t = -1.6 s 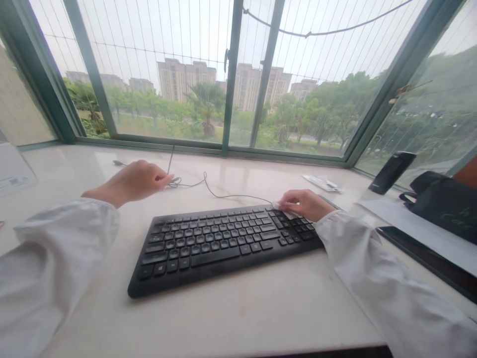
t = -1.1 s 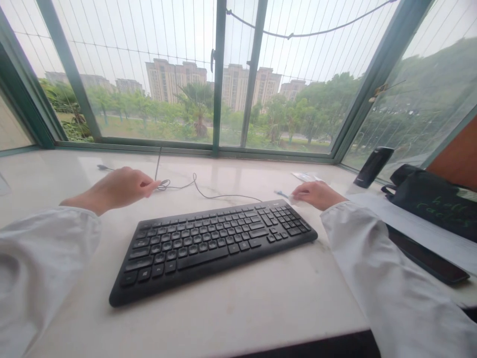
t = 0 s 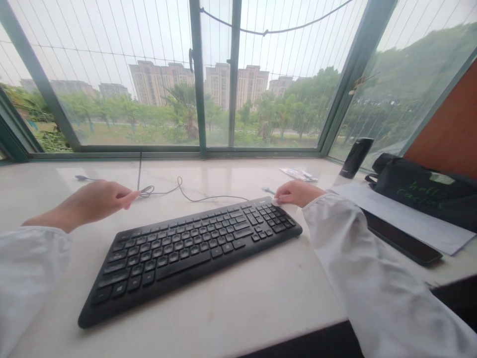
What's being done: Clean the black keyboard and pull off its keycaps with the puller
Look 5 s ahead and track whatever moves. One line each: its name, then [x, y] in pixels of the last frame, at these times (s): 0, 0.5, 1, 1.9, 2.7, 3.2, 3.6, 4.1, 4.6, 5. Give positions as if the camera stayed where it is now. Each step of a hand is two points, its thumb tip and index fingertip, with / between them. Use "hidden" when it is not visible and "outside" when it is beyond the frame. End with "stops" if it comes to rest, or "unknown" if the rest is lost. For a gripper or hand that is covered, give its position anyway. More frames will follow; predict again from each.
white cleaning wipe: [277, 201] [265, 206] [272, 218] [270, 203] [292, 220] [281, 208] [294, 223] [279, 198] [292, 213] [302, 216]
right hand: [277, 203]/[276, 201] [262, 202]/[262, 202] [268, 218]/[268, 215] [267, 201]/[268, 200] [286, 219]/[286, 217] [275, 211]/[277, 209] [291, 228]/[292, 224] [277, 198]/[278, 196] [289, 218]/[288, 215] [296, 218]/[297, 216]

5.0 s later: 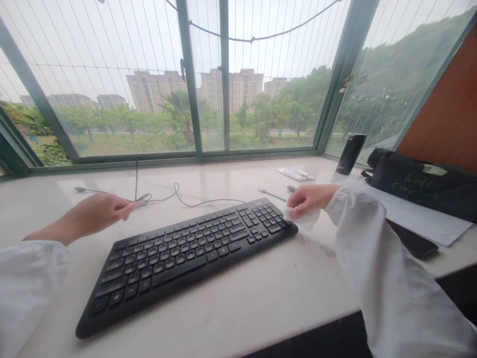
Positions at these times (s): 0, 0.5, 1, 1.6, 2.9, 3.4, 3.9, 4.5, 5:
white cleaning wipe: [295, 215] [279, 194] [262, 193] [246, 212] [259, 198] [248, 205] [272, 187] [263, 197] [245, 208]
right hand: [290, 218]/[292, 216] [273, 194]/[269, 195] [254, 189]/[258, 192] [240, 215]/[240, 216] [254, 192]/[253, 195] [245, 206]/[241, 205] [267, 184]/[265, 185] [261, 200]/[259, 196] [241, 209]/[244, 208]

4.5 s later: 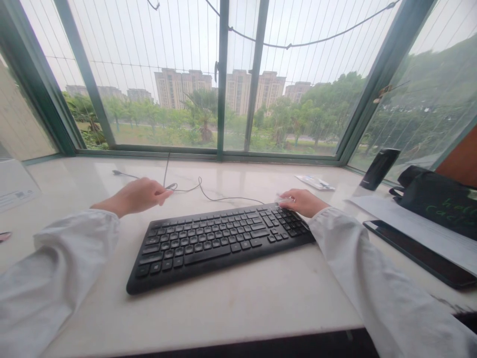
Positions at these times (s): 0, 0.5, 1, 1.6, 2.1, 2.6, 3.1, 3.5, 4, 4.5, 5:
white cleaning wipe: [282, 201] [267, 208] [272, 220] [274, 207] [284, 227] [278, 230] [270, 233] [284, 234] [289, 230] [272, 244] [330, 231]
right hand: [280, 203]/[279, 200] [263, 209]/[265, 209] [274, 224]/[267, 227] [273, 208]/[269, 207] [283, 227]/[281, 227] [277, 232]/[275, 233] [274, 234]/[270, 235] [287, 238]/[281, 238] [290, 233]/[286, 232] [276, 252]/[272, 254] [324, 234]/[322, 233]

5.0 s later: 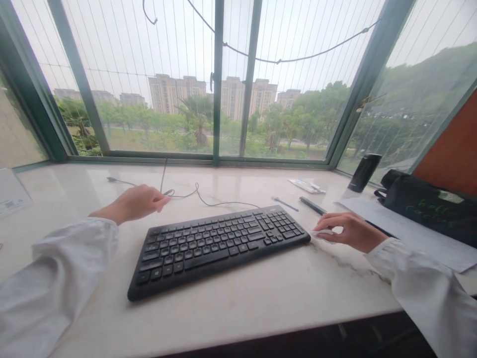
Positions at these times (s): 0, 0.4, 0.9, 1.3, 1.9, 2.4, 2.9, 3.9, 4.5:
white cleaning wipe: [322, 232] [269, 231] [266, 230] [253, 211] [273, 210] [277, 230] [271, 219] [256, 222] [263, 247]
right hand: [316, 235]/[314, 235] [269, 232]/[267, 236] [267, 230]/[267, 237] [259, 214]/[259, 220] [272, 210]/[269, 214] [276, 230]/[274, 234] [274, 219]/[271, 222] [255, 220]/[254, 222] [264, 248]/[264, 256]

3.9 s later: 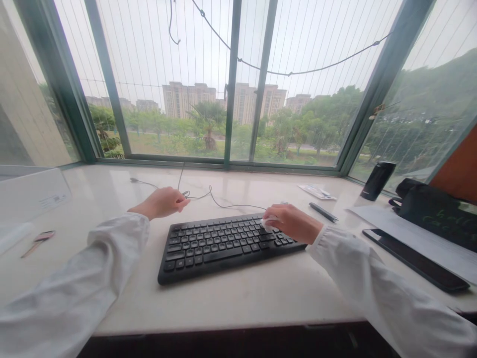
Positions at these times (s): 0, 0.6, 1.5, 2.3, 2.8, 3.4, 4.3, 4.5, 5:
white cleaning wipe: [268, 224] [274, 246] [248, 256] [197, 227] [167, 209] [167, 229] [144, 294] [158, 257] [179, 211]
left hand: [189, 201]/[176, 213] [189, 201]/[177, 213] [186, 199]/[175, 211] [172, 191]/[162, 203] [169, 192]/[163, 200] [172, 194]/[166, 199] stops
right hand: [267, 221]/[266, 223] [275, 248]/[275, 255] [250, 263]/[244, 266] [154, 275]/[149, 280] [170, 214]/[169, 218] [170, 229]/[166, 235] [153, 290]/[146, 302] [166, 251]/[160, 261] [186, 211]/[181, 217]

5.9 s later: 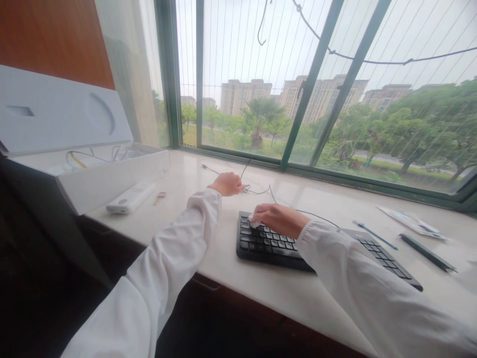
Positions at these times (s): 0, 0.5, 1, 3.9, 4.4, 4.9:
white cleaning wipe: [254, 222] [306, 229] [334, 227] [306, 230] [248, 232] [273, 236]
right hand: [265, 218]/[254, 228] [323, 229]/[304, 236] [346, 226]/[333, 231] [315, 232]/[295, 233] [255, 236]/[244, 232] [289, 241]/[267, 236]

